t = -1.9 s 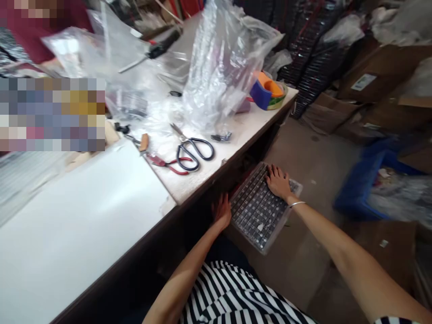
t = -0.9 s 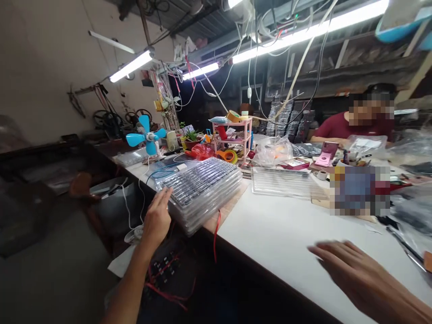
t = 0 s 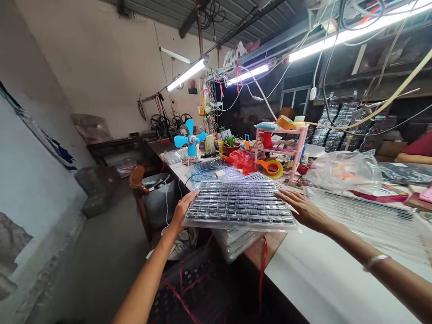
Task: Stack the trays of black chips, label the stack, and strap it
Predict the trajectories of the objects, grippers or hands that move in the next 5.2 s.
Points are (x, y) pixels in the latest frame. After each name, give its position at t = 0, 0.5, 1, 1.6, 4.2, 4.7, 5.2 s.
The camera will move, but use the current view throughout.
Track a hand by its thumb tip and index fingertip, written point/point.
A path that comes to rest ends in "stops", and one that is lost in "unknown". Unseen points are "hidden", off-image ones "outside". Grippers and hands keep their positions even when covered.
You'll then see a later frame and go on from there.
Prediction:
clear tray of black chips: (240, 204) (302, 199) outside outside outside stops
left hand: (194, 204)/(199, 193) (217, 191)/(220, 193) (314, 253)/(302, 259) (314, 256)/(312, 245) unknown
right hand: (292, 208)/(275, 194) (383, 222)/(366, 216) outside outside unknown

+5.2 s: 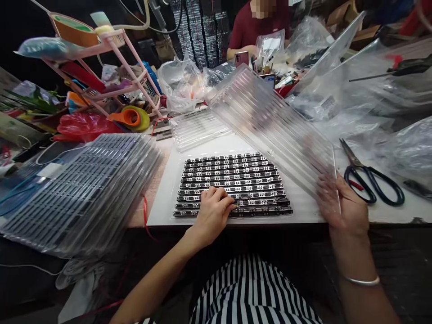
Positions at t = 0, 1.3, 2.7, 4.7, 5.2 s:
clear ribbed plastic tray lid: (275, 133) (263, 133) (270, 141) hidden (374, 162)
left hand: (234, 202)/(235, 203) (285, 209)/(281, 206) (252, 240)/(256, 223) (171, 197)/(173, 188) (174, 194)/(173, 184)

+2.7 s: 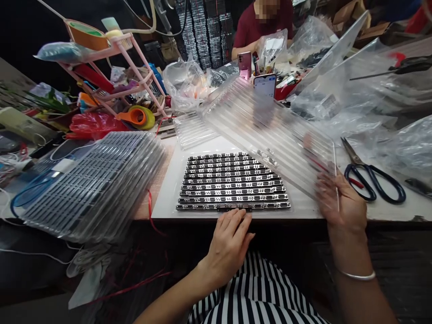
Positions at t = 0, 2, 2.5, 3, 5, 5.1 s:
clear tray of black chips: (232, 182) (232, 182) (232, 182) (232, 182) (235, 173) (235, 183)
clear ribbed plastic tray lid: (270, 140) hidden (364, 154) (246, 172) (238, 169) (235, 180)
left hand: (250, 233)/(254, 217) (174, 192)/(176, 184) (176, 189)/(176, 181) (150, 186)/(169, 179) (168, 157)/(174, 169) (178, 164)/(178, 174)

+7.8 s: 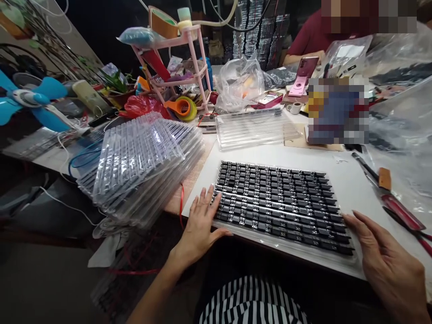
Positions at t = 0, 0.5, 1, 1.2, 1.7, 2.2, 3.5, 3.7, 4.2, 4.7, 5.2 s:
clear tray of black chips: (278, 206) (278, 204) (277, 205) (273, 204) (269, 200) (267, 196) (273, 210) (279, 205) stops
left hand: (230, 231)/(221, 194) (233, 219)/(228, 189) (231, 188)/(224, 166) (232, 178)/(226, 160) (213, 200)/(206, 178) (224, 213)/(216, 183) (219, 228)/(205, 194) (223, 227)/(204, 191) (224, 223)/(209, 194) (225, 224)/(210, 195) (224, 227)/(210, 196)

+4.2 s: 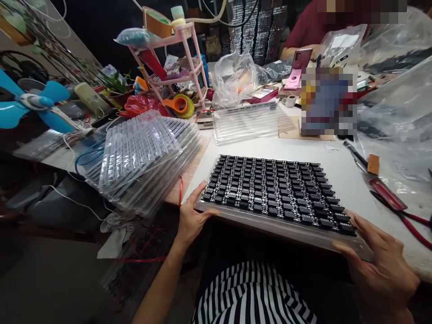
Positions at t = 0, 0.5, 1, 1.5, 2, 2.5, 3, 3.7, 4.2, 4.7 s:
clear tray of black chips: (272, 193) (273, 192) (271, 193) (268, 189) (266, 189) (267, 188) (268, 186) (267, 187) (271, 184) (271, 184)
left hand: (219, 209)/(206, 183) (220, 210)/(206, 184) (220, 212)/(206, 185) (218, 209)/(206, 184) (217, 205)/(205, 183) (218, 204)/(205, 182) (218, 202)/(205, 180) (216, 207)/(210, 179) (220, 205)/(216, 178) (148, 147)/(174, 144)
right hand: (335, 236)/(357, 216) (333, 234)/(356, 216) (333, 236)/(356, 216) (329, 236)/(357, 216) (328, 238)/(364, 216) (329, 237)/(366, 215) (338, 232)/(380, 208) (322, 239)/(342, 214) (337, 209)/(343, 189) (352, 202)/(347, 190)

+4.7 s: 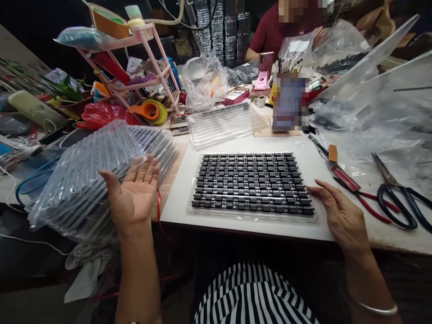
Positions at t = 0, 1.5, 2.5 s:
clear ribbed plastic tray lid: (91, 171) (246, 180) (250, 183)
left hand: (105, 167)/(141, 157) (180, 188)/(177, 176) (200, 171)/(201, 164)
right hand: (320, 192)/(314, 181) (334, 169)/(314, 158) (296, 176)/(289, 165)

